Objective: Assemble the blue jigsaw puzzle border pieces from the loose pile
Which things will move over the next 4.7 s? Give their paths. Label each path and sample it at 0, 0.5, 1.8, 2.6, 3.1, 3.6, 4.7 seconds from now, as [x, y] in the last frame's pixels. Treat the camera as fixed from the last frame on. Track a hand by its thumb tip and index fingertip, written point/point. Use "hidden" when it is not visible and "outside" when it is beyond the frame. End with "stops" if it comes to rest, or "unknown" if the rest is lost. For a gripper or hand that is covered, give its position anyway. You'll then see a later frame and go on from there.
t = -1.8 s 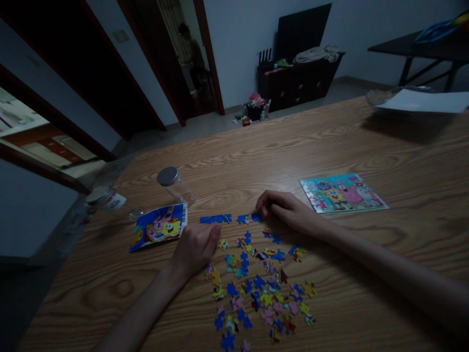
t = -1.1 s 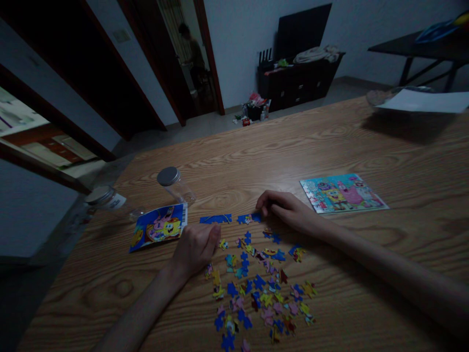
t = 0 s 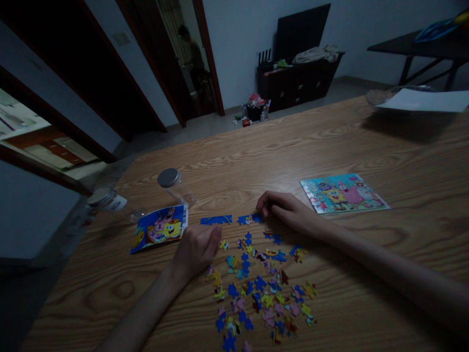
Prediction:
left hand: [218, 227]/[215, 247] [218, 228]/[216, 247] [218, 227]/[216, 247] [219, 227]/[215, 247] [218, 227]/[215, 248] [218, 228]/[214, 247] [231, 229]/[229, 221]
right hand: [271, 209]/[260, 212] [271, 209]/[260, 212] [271, 209]/[259, 212] [271, 210]/[260, 212] [271, 210]/[260, 212] [271, 209]/[260, 212] [257, 218]/[251, 212]

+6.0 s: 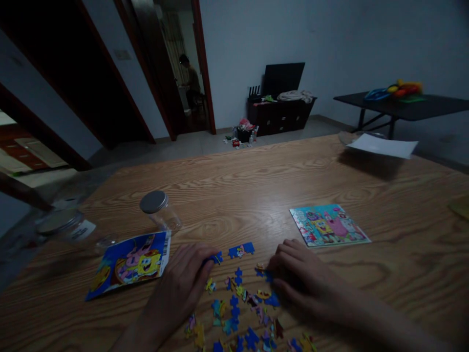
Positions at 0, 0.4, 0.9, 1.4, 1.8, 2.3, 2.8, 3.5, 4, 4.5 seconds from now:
left hand: [208, 262]/[217, 256] [211, 265]/[219, 260] [212, 266]/[220, 260] [212, 267]/[219, 264] [212, 266]/[221, 264] [213, 266]/[221, 265] [213, 267]/[222, 267] stops
right hand: [276, 277]/[274, 278] [279, 275]/[275, 276] [302, 299]/[291, 291] [285, 305]/[276, 295] [281, 301]/[274, 297] [285, 302]/[286, 309] [296, 285]/[295, 299] [298, 286]/[291, 295] stops

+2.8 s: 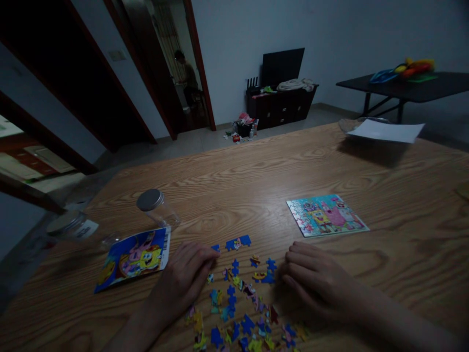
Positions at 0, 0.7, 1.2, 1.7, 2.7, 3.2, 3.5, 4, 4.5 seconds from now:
left hand: [209, 261]/[218, 261] [205, 261]/[217, 262] [202, 261]/[217, 262] [203, 261]/[218, 263] [203, 262]/[205, 277] stops

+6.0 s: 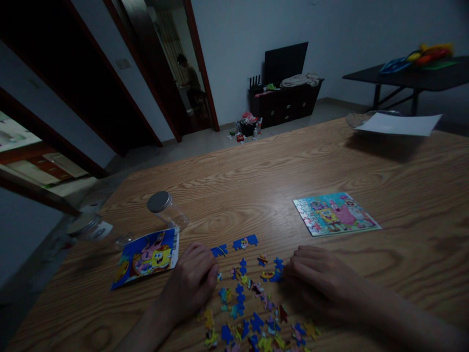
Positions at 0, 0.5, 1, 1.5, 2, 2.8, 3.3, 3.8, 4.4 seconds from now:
left hand: [214, 260]/[214, 276] [214, 261]/[214, 277] [214, 261]/[214, 277] [213, 262]/[212, 278] [213, 261]/[213, 275] [212, 257]/[207, 240] [208, 276]/[210, 281] [212, 288]/[218, 259] [220, 293]/[218, 254]

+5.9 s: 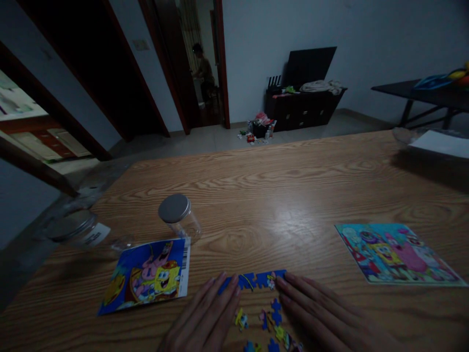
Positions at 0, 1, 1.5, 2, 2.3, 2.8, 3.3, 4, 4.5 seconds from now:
short blue puzzle border section: [271, 280] [270, 279] [269, 279] [268, 279] [267, 279] [260, 277] [263, 280] stops
long blue puzzle border section: [237, 282] [237, 283] [238, 282] [237, 281] [233, 285] [229, 287] [228, 283] [231, 282] [226, 286]
left hand: [225, 330]/[240, 295] [220, 322]/[241, 296] [225, 324]/[246, 299] [235, 336]/[243, 292] [237, 336]/[247, 293] [246, 343]/[244, 295] [247, 350]/[244, 294] [247, 346]/[242, 294] unknown

